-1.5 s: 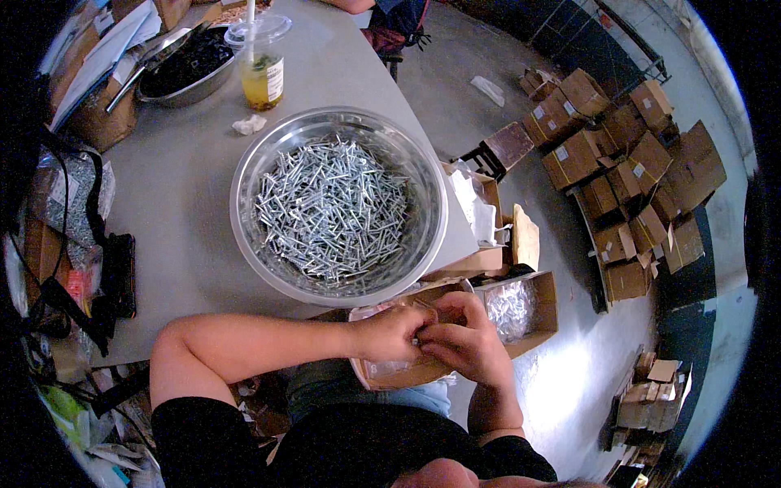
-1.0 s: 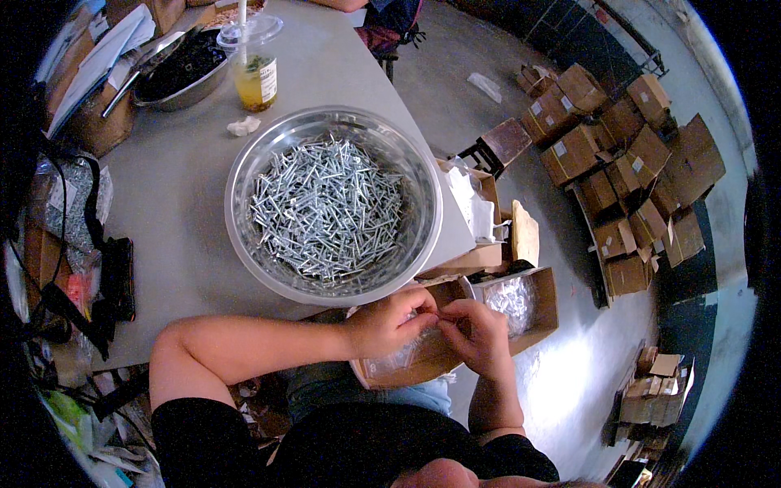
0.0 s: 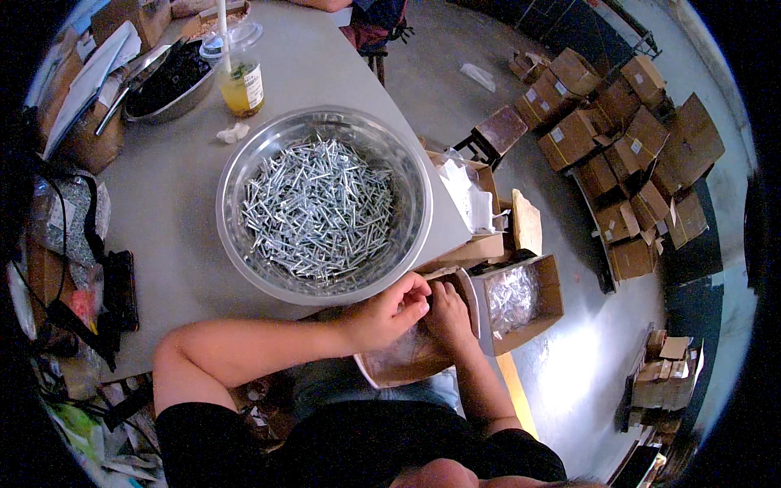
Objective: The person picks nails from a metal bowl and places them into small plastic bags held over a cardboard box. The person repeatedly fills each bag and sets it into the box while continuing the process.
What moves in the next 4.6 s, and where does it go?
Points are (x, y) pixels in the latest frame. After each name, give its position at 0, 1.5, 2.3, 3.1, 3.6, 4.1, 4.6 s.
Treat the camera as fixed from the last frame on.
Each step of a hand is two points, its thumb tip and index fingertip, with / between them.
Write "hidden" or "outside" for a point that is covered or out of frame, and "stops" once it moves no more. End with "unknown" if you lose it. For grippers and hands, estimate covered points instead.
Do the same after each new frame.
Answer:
small clear plastic bag: hidden (426, 341) (426, 344) (424, 334) (413, 334) (418, 326) (423, 329)
few silver nails: hidden (330, 267) (379, 251) (442, 325) (415, 333) hidden hidden
left hand: (427, 311)/(427, 297) (432, 344)/(436, 335) (437, 340)/(435, 334) (432, 347)/(419, 336) (433, 361)/(424, 335) (443, 345)/(441, 319) (424, 318)/(419, 314)
right hand: (425, 305)/(432, 292) (335, 263)/(331, 259) (393, 264)/(387, 252) (455, 327)/(457, 320) (427, 345)/(428, 335) (428, 339)/(427, 324) (431, 326)/(439, 319)

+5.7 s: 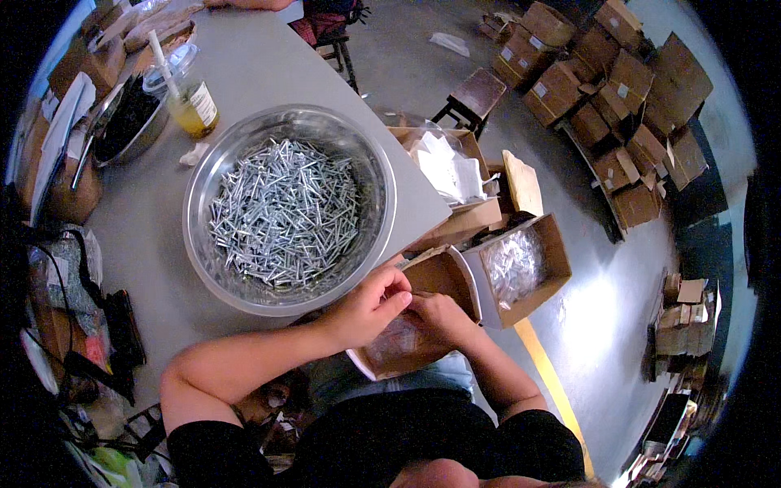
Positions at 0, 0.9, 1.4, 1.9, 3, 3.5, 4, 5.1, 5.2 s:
small clear plastic bag: hidden (412, 324) (413, 322) (416, 320) (411, 313) (410, 319) (422, 311) hidden hidden
few silver nails: hidden hidden hidden (308, 274) (412, 314) (410, 319) hidden hidden hidden
left hand: (409, 300)/(408, 292) (415, 314)/(420, 308) (424, 309)/(425, 301) (429, 310)/(422, 306) (434, 334)/(421, 314) (433, 350)/(428, 319) (424, 310)/(419, 300) (415, 306)/(414, 290) (413, 305)/(413, 289)
right hand: (413, 317)/(407, 307) (440, 258)/(440, 249) (333, 264)/(316, 253) (318, 272)/(307, 268) (431, 317)/(423, 309) (418, 334)/(413, 322) (440, 310)/(442, 301) (425, 304)/(425, 286) (419, 305)/(417, 287)

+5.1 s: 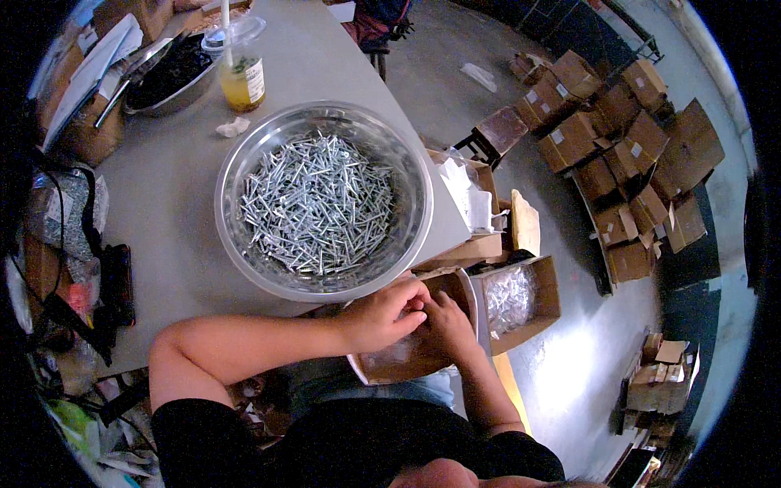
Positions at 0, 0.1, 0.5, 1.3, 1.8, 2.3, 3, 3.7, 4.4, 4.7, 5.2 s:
small clear plastic bag: hidden hidden (419, 328) (428, 325) (436, 332) (425, 336) (434, 327) (426, 329) (424, 334) (445, 317) (420, 322)
few silver nails: hidden hidden hidden (314, 229) (368, 214) (387, 221) (451, 323) (427, 329) (424, 334) (447, 316) hidden
left hand: (422, 318)/(423, 303) (419, 317)/(422, 302) (419, 320)/(421, 309) (433, 317)/(441, 310) (436, 322)/(433, 313) (432, 328)/(422, 329) (440, 350)/(436, 336) (438, 351)/(433, 335) (434, 358)/(440, 340) (420, 324)/(426, 312) (426, 323)/(423, 317)
right hand: (422, 321)/(425, 304) (417, 321)/(418, 303) (431, 316)/(440, 298) (325, 230)/(319, 217) (377, 218)/(377, 211) (394, 234)/(388, 219) (448, 328)/(450, 319) (447, 335)/(437, 322) (432, 345)/(437, 334) (458, 321)/(470, 312) (437, 328)/(442, 318)

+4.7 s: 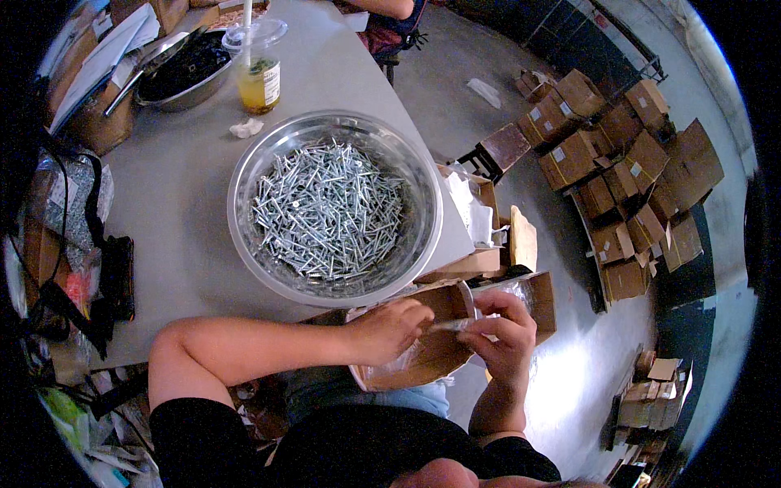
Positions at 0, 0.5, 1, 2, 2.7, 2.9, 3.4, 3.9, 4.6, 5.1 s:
small clear plastic bag: (447, 326) (423, 330) hidden hidden hidden hidden hidden hidden hidden hidden
small clear plastic bag: hidden hidden hidden (424, 332) (431, 350) (427, 346) (418, 351) (419, 351) (408, 352) (407, 345)
few silver nails: hidden hidden hidden hidden hidden hidden (347, 245) (417, 255) (448, 335) (423, 341)
left hand: (421, 332)/(428, 321) (429, 332)/(426, 325) (424, 318)/(425, 310) (418, 331)/(420, 319) (437, 333)/(429, 328) (437, 328)/(433, 323) (438, 338)/(425, 334) (435, 333)/(436, 334) (429, 346)/(422, 344) (424, 366)/(411, 344)
right hand: (460, 330)/(472, 322) (439, 336)/(444, 327) (502, 313)/(509, 304) (436, 330)/(436, 322) (376, 254)/(365, 241) (363, 246)/(349, 233) (359, 244)/(356, 236) (432, 265)/(437, 259) (458, 333)/(462, 328) (435, 342)/(438, 335)

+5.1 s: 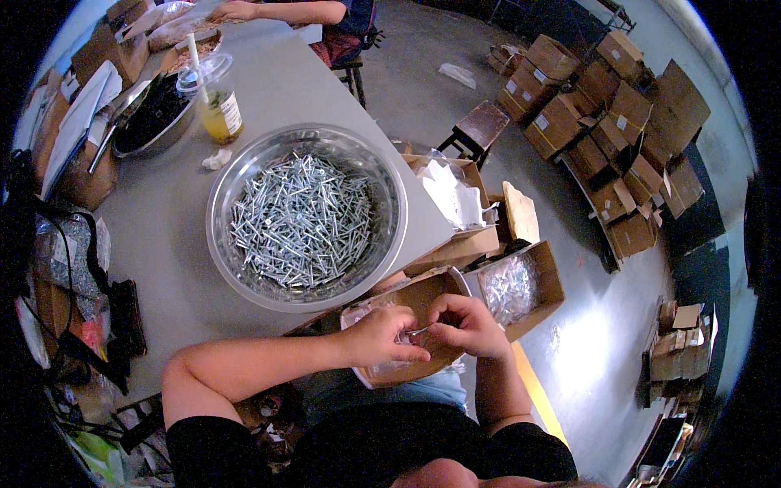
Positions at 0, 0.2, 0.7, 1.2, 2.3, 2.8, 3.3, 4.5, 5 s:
small clear plastic bag: hidden hidden hidden hidden hidden (422, 322) (425, 356) (413, 342) (410, 334)
few silver nails: hidden hidden hidden hidden hidden hidden hidden (324, 257) (414, 283)
left hand: (424, 357)/(408, 337) (421, 356)/(408, 334) (429, 343)/(421, 319) (415, 325)/(411, 322) (413, 318)/(412, 306) (415, 318)/(415, 313) (431, 343)/(418, 337) (430, 328)/(427, 319) (430, 322)/(424, 318)
right hand: (429, 331)/(432, 324) (417, 341)/(416, 329) (422, 342)/(422, 328) (423, 332)/(431, 325) (418, 337)/(418, 332) (442, 314)/(444, 306) (336, 264)/(329, 244) (332, 261)/(330, 250) (417, 282)/(414, 273)

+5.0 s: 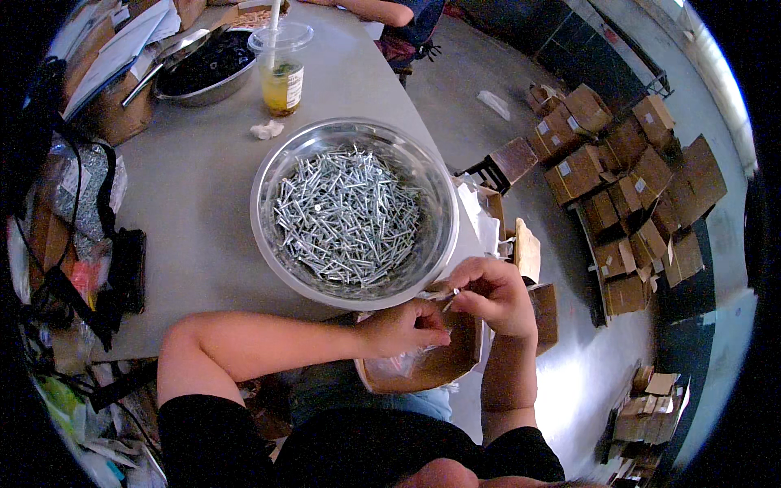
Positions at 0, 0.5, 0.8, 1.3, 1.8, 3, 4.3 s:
small clear plastic bag: (425, 346) (432, 340) (430, 340) (434, 331) (427, 339) (428, 346) (428, 336)
few silver nails: (450, 299) (448, 330) (451, 329) (447, 327) (432, 335) (428, 346) hidden
left hand: (447, 339)/(440, 333) (445, 350)/(436, 335) (437, 346)/(433, 335) (437, 346)/(434, 333) (438, 355)/(429, 337) (440, 381)/(445, 343) (436, 336)/(429, 331)
right hand: (453, 298)/(451, 289) (456, 337)/(459, 326) (455, 334)/(458, 324) (455, 340)/(455, 327) (452, 351)/(447, 339) (435, 355)/(438, 339) (450, 337)/(452, 331)

